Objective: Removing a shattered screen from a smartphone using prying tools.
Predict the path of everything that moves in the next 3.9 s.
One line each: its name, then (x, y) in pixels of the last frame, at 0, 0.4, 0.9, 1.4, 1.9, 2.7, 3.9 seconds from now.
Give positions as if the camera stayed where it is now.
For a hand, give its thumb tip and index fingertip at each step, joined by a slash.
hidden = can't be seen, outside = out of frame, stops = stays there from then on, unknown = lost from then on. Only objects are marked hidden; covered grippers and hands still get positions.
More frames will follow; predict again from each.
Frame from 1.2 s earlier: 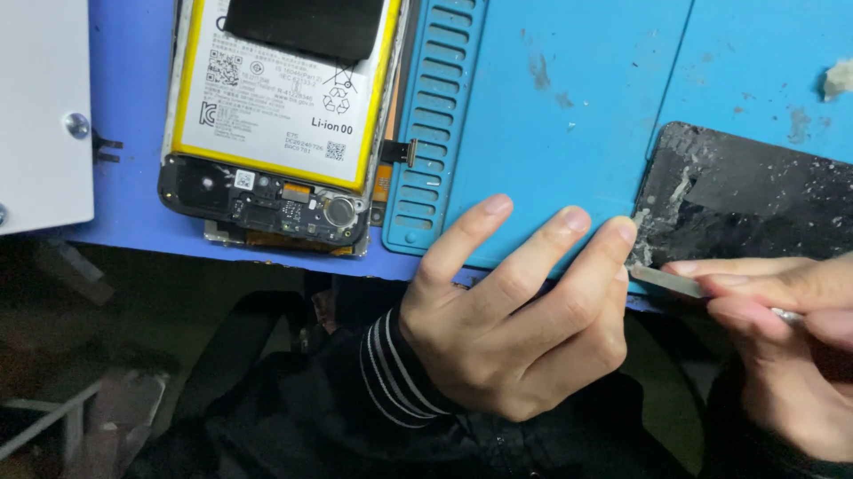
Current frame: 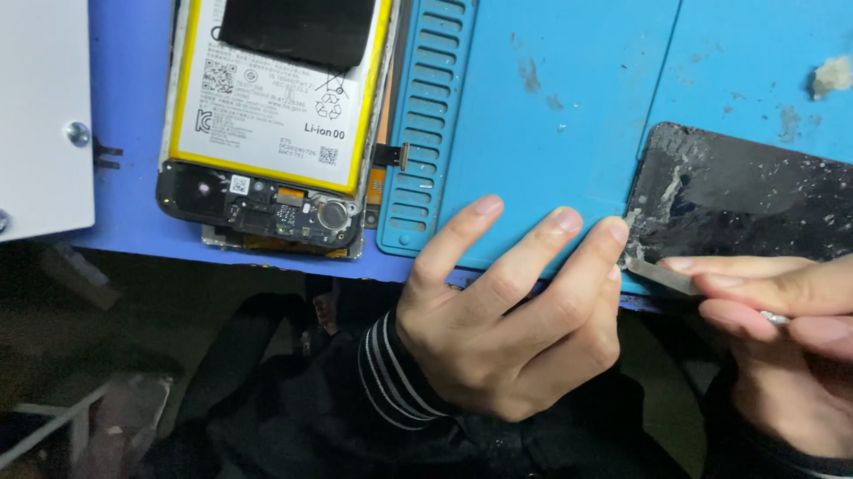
metal pry blade tool: (685, 285) (701, 290) (692, 285) (695, 282) (698, 287) (707, 280) (699, 284)
right hand: (733, 305)/(784, 302) (749, 291)/(729, 294) (741, 295)/(748, 295) (739, 279)/(715, 281) (746, 289)/(729, 289) (741, 298)/(733, 280) (741, 288)/(743, 289)

